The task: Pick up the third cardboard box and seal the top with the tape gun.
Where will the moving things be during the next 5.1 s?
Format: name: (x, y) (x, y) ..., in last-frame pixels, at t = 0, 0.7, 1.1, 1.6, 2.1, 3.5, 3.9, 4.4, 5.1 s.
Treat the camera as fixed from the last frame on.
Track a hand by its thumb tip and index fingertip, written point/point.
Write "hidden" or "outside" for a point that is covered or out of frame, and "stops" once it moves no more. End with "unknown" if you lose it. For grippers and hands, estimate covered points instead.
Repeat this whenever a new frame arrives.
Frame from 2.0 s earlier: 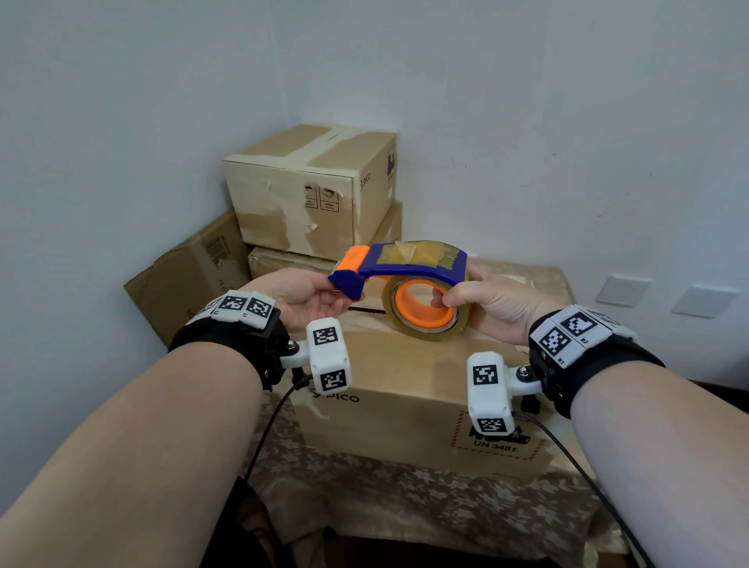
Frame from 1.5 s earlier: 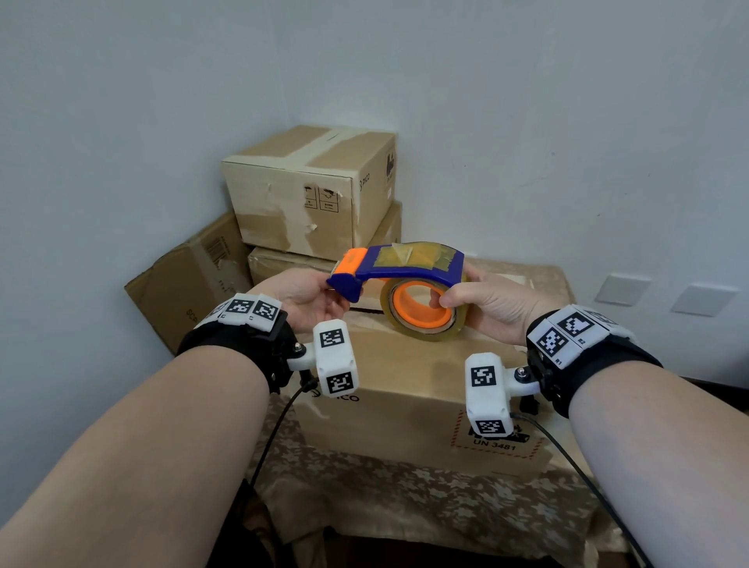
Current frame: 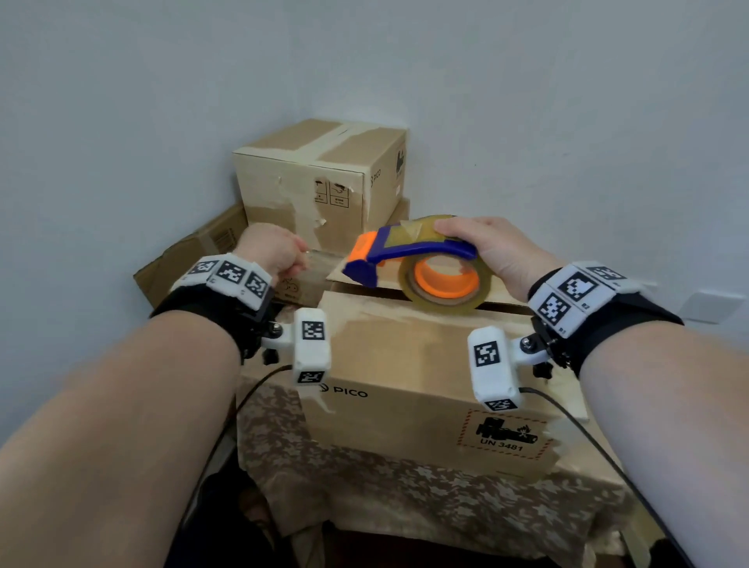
blue and orange tape gun: (424, 262) (425, 290) (425, 294) (398, 292) (370, 303) (377, 277) stops
left hand: (303, 263)/(310, 252) (319, 307)/(325, 287) (308, 294)/(316, 287) (285, 321)/(298, 307) (292, 304)/(306, 318) (296, 293)/(328, 306) (314, 302)/(335, 309) (332, 328)/(323, 306) (371, 395)/(345, 309)
right hand: (430, 223)/(436, 243) (431, 255)/(437, 262) (434, 258)/(445, 267) (412, 256)/(421, 266) (389, 257)/(387, 261) (348, 323)/(312, 310) (348, 319)/(316, 296) (353, 314)/(323, 288) (463, 334)/(514, 290)

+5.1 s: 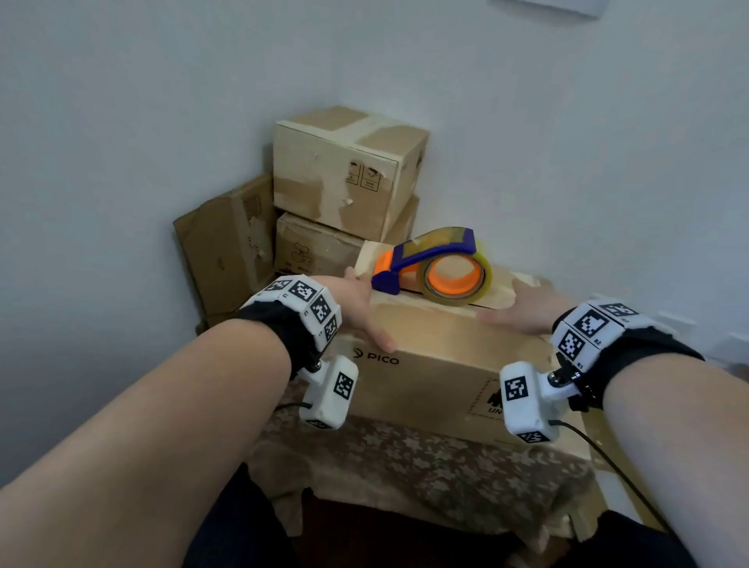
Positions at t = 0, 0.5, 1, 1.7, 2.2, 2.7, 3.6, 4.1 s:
blue and orange tape gun: (435, 265) (435, 265) (389, 248) (398, 247) (418, 254) (469, 260) (481, 266) (515, 278)
PICO cardboard box with torn tape marks: (442, 337) (410, 330) (390, 324) (392, 330) (390, 327) (401, 324) stops
left hand: (395, 353)/(369, 280) (362, 342)/(335, 297) (353, 325)/(358, 294) (407, 337)/(408, 257) (404, 335)/(392, 233) (402, 337)/(385, 240) (398, 338)/(391, 263) (400, 340)/(393, 263)
right hand: (475, 312)/(519, 282) (447, 322)/(487, 287) (409, 215)/(436, 217) (404, 219)/(410, 232) (411, 227)/(415, 243) (463, 235)/(468, 248) (462, 243)/(470, 251) (486, 258)/(500, 264)

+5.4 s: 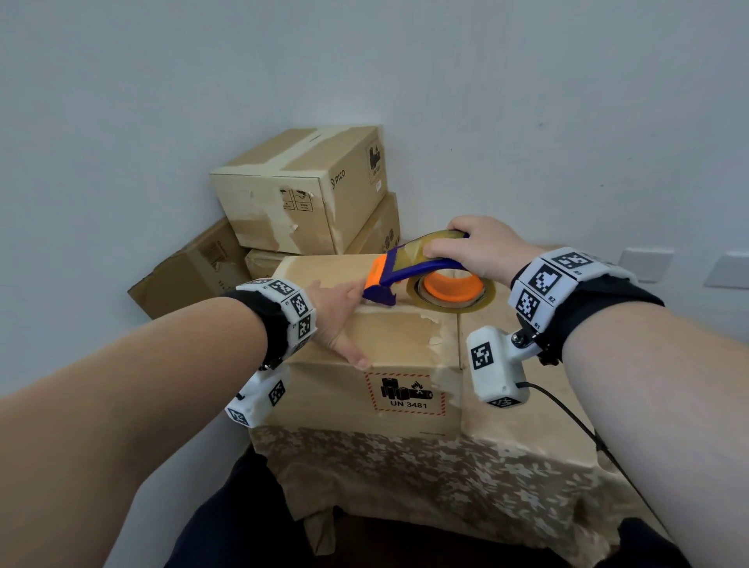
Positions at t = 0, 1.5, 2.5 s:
blue and orange tape gun: (431, 274) (409, 316) (484, 334)
PICO cardboard box with torn tape marks: (363, 337) (320, 341) (311, 336)
left hand: (372, 368)/(375, 284) (316, 384)/(345, 294) (374, 359)/(363, 303)
right hand: (424, 250)/(443, 256) (408, 286)/(424, 305) (481, 306)/(494, 325)

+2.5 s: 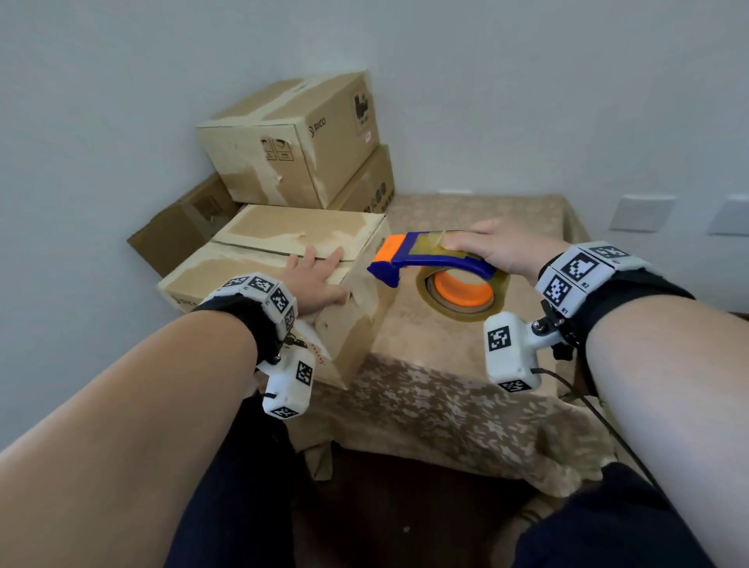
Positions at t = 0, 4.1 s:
left hand: (344, 297)/(338, 247) (224, 272)/(203, 261)
right hand: (438, 242)/(454, 262) (354, 272)/(368, 246)

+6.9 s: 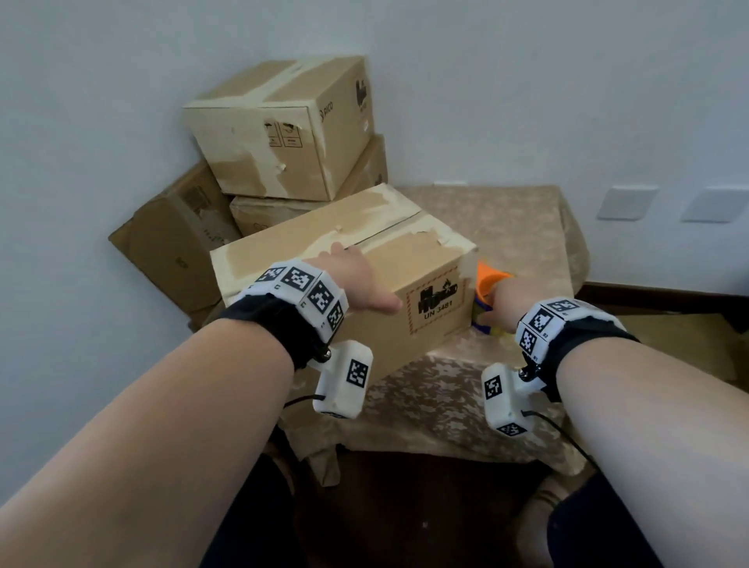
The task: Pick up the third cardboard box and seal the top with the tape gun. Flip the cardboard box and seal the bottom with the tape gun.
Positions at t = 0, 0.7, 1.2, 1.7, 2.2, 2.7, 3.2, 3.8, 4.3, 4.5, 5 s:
blue and orange tape gun: (488, 295) (479, 195) (419, 196) (400, 211) (393, 234) (396, 237) (394, 237) (393, 237) (386, 237) (381, 238) (374, 239)
PICO cardboard box with torn tape marks: (351, 281) (353, 290) (342, 299) (389, 289) (399, 289) (408, 288) (398, 290) stops
left hand: (399, 307)/(353, 258) (358, 278)/(327, 245) (280, 294)/(270, 282) (306, 259)/(306, 249) (365, 302)/(335, 254) (393, 323)/(351, 266) (410, 324)/(352, 269) (388, 332)/(358, 271) (295, 217)/(305, 257) (299, 214)/(326, 246) (302, 240)/(306, 244)
right hand: (477, 316)/(501, 315) (495, 199)/(500, 210) (445, 191)/(445, 197) (440, 170)/(441, 195) (404, 194)/(414, 219) (409, 191)/(416, 229) (407, 193)/(420, 234) (404, 193)/(416, 235) (420, 197)/(422, 222) (401, 188)/(408, 223) (382, 189)/(383, 218)

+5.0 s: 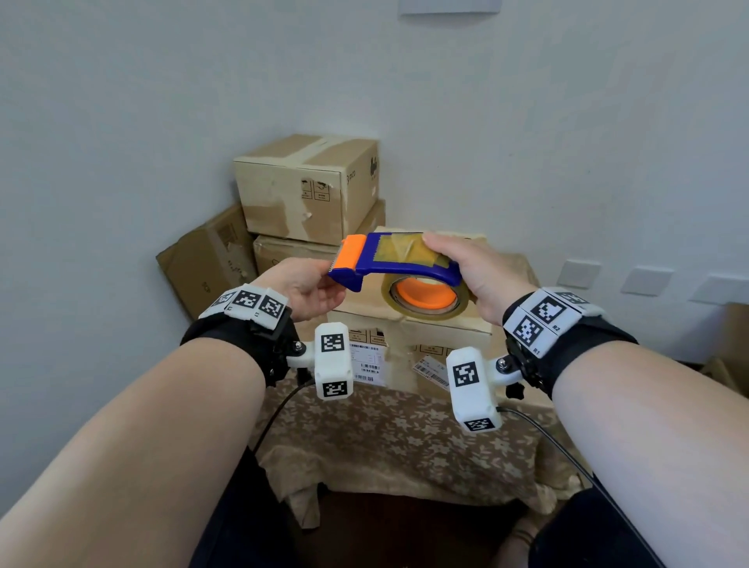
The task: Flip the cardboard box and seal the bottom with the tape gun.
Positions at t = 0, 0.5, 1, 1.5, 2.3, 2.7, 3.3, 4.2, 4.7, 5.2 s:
blue and orange tape gun: (405, 271) (426, 267) (448, 298) (435, 301) (434, 304) (423, 300) (437, 286) stops
left hand: (341, 269)/(347, 272) (335, 264)/(337, 268) (320, 286)/(317, 297) (322, 296)/(313, 312) (329, 303)/(318, 324) (338, 309)/(329, 325) (351, 307)/(341, 322) (353, 324)/(356, 331) (320, 286)/(343, 299) (329, 292)/(363, 305)
right hand: (417, 235)/(414, 256) (430, 229)/(434, 254) (438, 259)/(449, 275) (429, 264)/(442, 281) (430, 263)/(427, 270) (391, 315)/(418, 267) (417, 354)/(375, 302) (396, 358)/(377, 314) (395, 359)/(383, 314) (395, 357)/(385, 313)

